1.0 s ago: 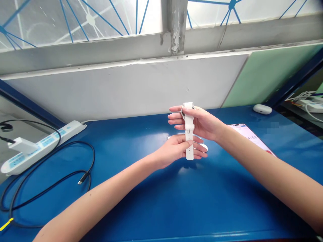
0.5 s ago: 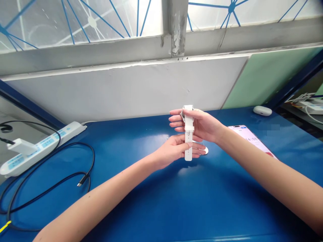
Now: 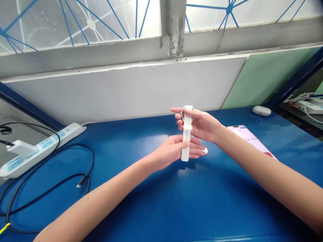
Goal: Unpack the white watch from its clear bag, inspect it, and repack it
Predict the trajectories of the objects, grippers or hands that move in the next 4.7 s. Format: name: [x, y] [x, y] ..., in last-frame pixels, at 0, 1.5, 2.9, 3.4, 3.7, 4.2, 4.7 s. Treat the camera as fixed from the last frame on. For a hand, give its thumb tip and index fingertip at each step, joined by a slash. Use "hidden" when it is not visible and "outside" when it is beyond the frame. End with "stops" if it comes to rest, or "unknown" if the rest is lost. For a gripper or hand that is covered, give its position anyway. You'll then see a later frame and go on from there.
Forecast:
white wristwatch: [187, 128] [196, 111] [184, 129] [183, 129] [180, 121] [186, 137] [193, 139]
clear plastic bag with white card and tag: [199, 149] [199, 149] [199, 149] [199, 149] [199, 149] [199, 149] [186, 146]
left hand: [198, 143]/[203, 145] [172, 122]/[193, 131] [194, 137]/[199, 145] [191, 135]/[197, 145] [179, 123]/[184, 131] [183, 142]/[187, 135] [189, 157]/[185, 141]
right hand: [182, 111]/[173, 110] [200, 93]/[198, 97] [190, 100]/[168, 114] [191, 100]/[169, 116] [189, 101]/[173, 108] [196, 142]/[187, 135] [204, 142]/[196, 138]

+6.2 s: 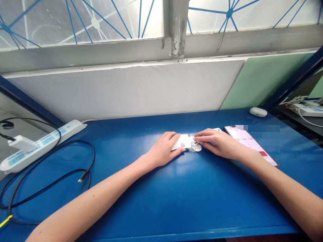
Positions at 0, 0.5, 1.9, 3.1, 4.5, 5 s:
white wristwatch: [191, 141] [190, 140] [186, 143] [185, 143] [187, 141] [188, 139]
right hand: [201, 144]/[192, 142] [201, 144]/[195, 143] [194, 149]/[187, 141] [187, 155]/[184, 144] [198, 140]/[187, 135] [199, 138]/[193, 135]

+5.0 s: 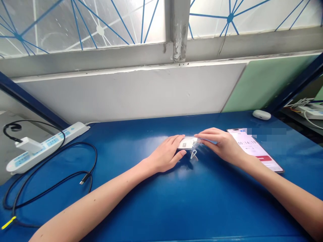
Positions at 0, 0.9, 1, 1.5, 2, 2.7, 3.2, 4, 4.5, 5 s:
white wristwatch: [190, 143] [192, 147] [190, 148] [189, 149] [190, 149] [189, 149] [187, 148] [186, 147] [185, 145] [184, 145]
clear plastic bag with white card and tag: [187, 143] [193, 151] [192, 151] [190, 152] [191, 152] [190, 152] [186, 149] [185, 149] [184, 146] [183, 147]
left hand: [185, 152]/[187, 138] [189, 168]/[187, 135] [191, 170]/[185, 138] [188, 174]/[186, 141] [188, 172]/[184, 138] [188, 170]/[185, 138] [173, 150]/[184, 140] [176, 157]/[176, 140] stops
right hand: [201, 141]/[195, 138] [199, 137]/[194, 134] [197, 141]/[192, 134] [202, 165]/[195, 135] [203, 166]/[194, 135] [203, 166]/[192, 134] [200, 150]/[193, 140] [198, 156]/[191, 137] [196, 154]/[191, 136] [196, 154]/[190, 137]

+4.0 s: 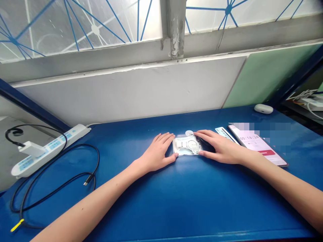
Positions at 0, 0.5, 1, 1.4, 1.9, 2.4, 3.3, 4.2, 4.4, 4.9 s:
left hand: [177, 154]/[177, 137] [178, 155]/[176, 136] [177, 155]/[175, 136] [176, 156]/[174, 136] [178, 159]/[175, 136] [170, 146]/[175, 142] [177, 157]/[176, 137] stops
right hand: [200, 153]/[193, 134] [198, 151]/[192, 134] [197, 151]/[191, 134] [199, 149]/[193, 134] [200, 156]/[192, 134] [200, 146]/[192, 144] [200, 140]/[194, 133] [199, 155]/[192, 134] [200, 153]/[192, 133] [199, 152]/[192, 134]

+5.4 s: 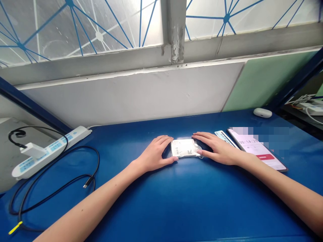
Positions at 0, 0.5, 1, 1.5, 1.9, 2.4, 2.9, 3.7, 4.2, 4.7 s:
right hand: [198, 152]/[192, 137] [192, 149]/[191, 137] [197, 145]/[189, 132] [200, 144]/[189, 137] [200, 144]/[191, 141] [198, 147]/[191, 142] [197, 150]/[192, 144] [195, 150]/[192, 147] [197, 148]/[193, 143] [199, 147]/[194, 142]

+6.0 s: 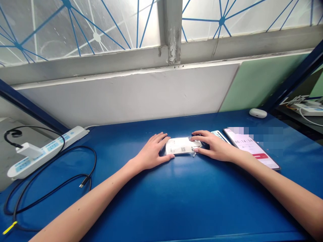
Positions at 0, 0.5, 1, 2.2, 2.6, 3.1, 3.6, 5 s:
white wristwatch: [194, 143] [199, 143] [193, 143] [198, 136] [197, 140] [201, 143] [189, 123] [182, 133]
clear plastic bag with white card and tag: [180, 146] [180, 146] [180, 146] [180, 147] [190, 151] stops
left hand: [174, 157]/[172, 138] [174, 158]/[171, 139] [174, 157]/[171, 140] [173, 154]/[166, 131] [177, 155]/[180, 135] [188, 146]/[190, 145] [187, 137]/[191, 148] [186, 139]/[198, 147]
right hand: [195, 150]/[189, 141] [201, 149]/[196, 143] [195, 146]/[191, 141] [204, 136]/[198, 132] [199, 143]/[193, 137] [195, 147]/[194, 140] [184, 120]/[182, 124] [179, 116]/[169, 121]

